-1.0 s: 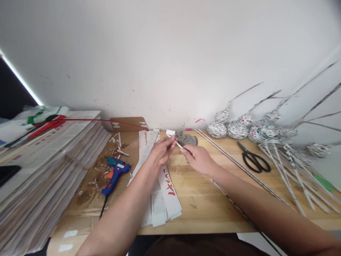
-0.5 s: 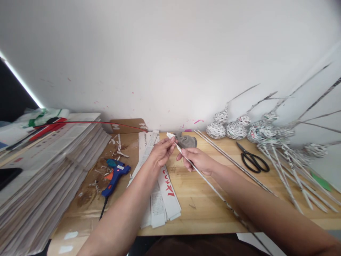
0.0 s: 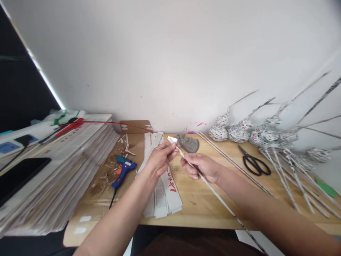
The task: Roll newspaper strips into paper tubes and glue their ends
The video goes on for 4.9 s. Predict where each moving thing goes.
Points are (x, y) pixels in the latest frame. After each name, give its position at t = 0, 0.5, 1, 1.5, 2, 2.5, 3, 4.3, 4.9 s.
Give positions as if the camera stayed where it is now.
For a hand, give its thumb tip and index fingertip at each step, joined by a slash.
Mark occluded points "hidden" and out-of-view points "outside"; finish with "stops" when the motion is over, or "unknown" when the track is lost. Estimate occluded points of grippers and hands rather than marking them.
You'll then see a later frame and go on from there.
rolled newspaper tube: (217, 196) (162, 228) (135, 231) (128, 235) (127, 244) (124, 248) (126, 244) (116, 244) (118, 244)
blue hot glue gun: (124, 169) (124, 169) (124, 162) (125, 168) (130, 184) (130, 188) (136, 182) (129, 180) (132, 159)
left hand: (176, 144)/(176, 143) (113, 194)/(112, 194) (87, 208)/(85, 206) (79, 208)/(82, 204) (80, 209)/(84, 201) (80, 212)/(82, 201) (78, 212)/(81, 202) (68, 215)/(71, 202) (69, 221)/(65, 220)
right hand: (184, 153)/(182, 165) (127, 178)/(128, 182) (117, 176)/(119, 175) (117, 197)/(118, 186) (104, 215)/(111, 213) (109, 224)/(111, 228) (111, 215)/(119, 214) (94, 215)/(103, 211) (119, 162)/(118, 169)

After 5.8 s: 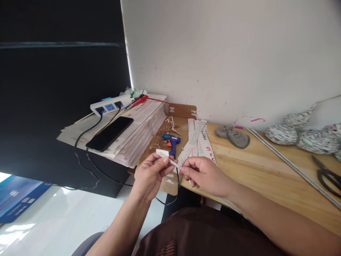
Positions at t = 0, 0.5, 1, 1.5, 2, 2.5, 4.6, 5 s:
rolled newspaper tube: (200, 186) (190, 167) (197, 169) (228, 194) (251, 207) (260, 213) outside outside
crumpled gray cloth: (234, 136) (234, 136) (234, 136) (234, 136) (234, 136) (234, 136) (227, 133) (231, 132)
left hand: (169, 159)/(165, 158) (180, 159)/(176, 156) (190, 162)/(186, 159) (197, 165)/(191, 164) (215, 164)/(208, 162) (223, 166)/(214, 165) unknown
right hand: (180, 168)/(184, 176) (195, 170)/(197, 179) (204, 175)/(205, 182) (209, 174)/(207, 190) (229, 175)/(230, 190) (241, 180)/(233, 191) (238, 138)/(235, 139) (240, 134)/(235, 133)

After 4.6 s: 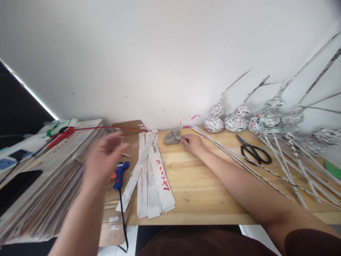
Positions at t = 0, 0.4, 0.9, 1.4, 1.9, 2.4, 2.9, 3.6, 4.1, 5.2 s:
right hand: (181, 140)/(181, 141) (178, 138)/(176, 137) (176, 138)/(176, 137) (177, 138)/(179, 137) (178, 139)/(180, 137) (179, 135)/(181, 135) (179, 139)/(178, 137) (182, 135)/(180, 135) (184, 141)/(180, 137) (166, 157)/(162, 144)

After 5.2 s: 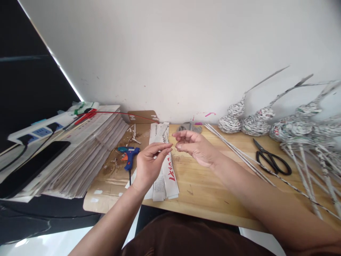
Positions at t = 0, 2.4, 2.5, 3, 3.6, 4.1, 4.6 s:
long newspaper strip: (156, 139) (156, 139) (156, 139) (149, 153) (176, 179) (189, 174) (189, 175)
left hand: (170, 149)/(172, 145) (95, 209)/(77, 221) (109, 189)/(94, 205) (144, 165)/(138, 167) (166, 201)/(169, 188) (168, 184)/(169, 170) (166, 162)/(168, 165)
right hand: (178, 148)/(175, 136) (187, 141)/(186, 136) (187, 141)/(186, 138) (186, 142)/(185, 139) (178, 143)/(173, 146) (175, 151)/(172, 146) (172, 149)/(174, 148)

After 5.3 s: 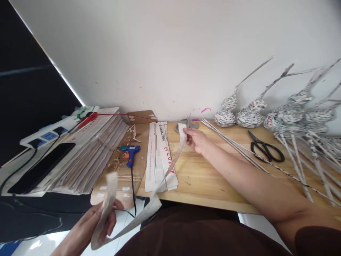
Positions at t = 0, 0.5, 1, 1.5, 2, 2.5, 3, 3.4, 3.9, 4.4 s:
long newspaper strip: (159, 191) (160, 188) (157, 190) (155, 182) (165, 174) (167, 170) (166, 171) stops
left hand: (110, 201)/(121, 211) (127, 222)/(128, 218) (146, 213)/(146, 209) (140, 194)/(145, 189) (170, 132)/(171, 133) (182, 132)/(183, 132) (181, 134)/(182, 137) stops
right hand: (182, 129)/(185, 131) (171, 140)/(171, 138) (173, 134)/(166, 137) (177, 129)/(174, 128) (169, 145)/(174, 145) (185, 126)/(185, 134) (182, 134)/(179, 134) stops

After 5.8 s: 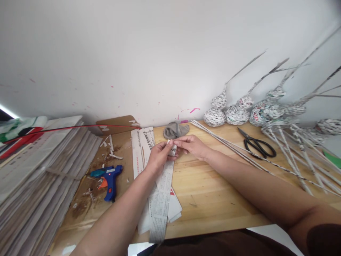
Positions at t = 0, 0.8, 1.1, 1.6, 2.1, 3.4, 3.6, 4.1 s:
left hand: (174, 142)/(177, 146) (176, 145)/(175, 144) (176, 145)/(176, 144) (177, 146)/(177, 146) (179, 149)/(178, 148) (182, 152)/(181, 151) stops
right hand: (175, 143)/(170, 144) (176, 141)/(173, 144) (175, 141)/(173, 143) (175, 140)/(175, 143) (175, 141)/(176, 143) (173, 144)/(175, 146) stops

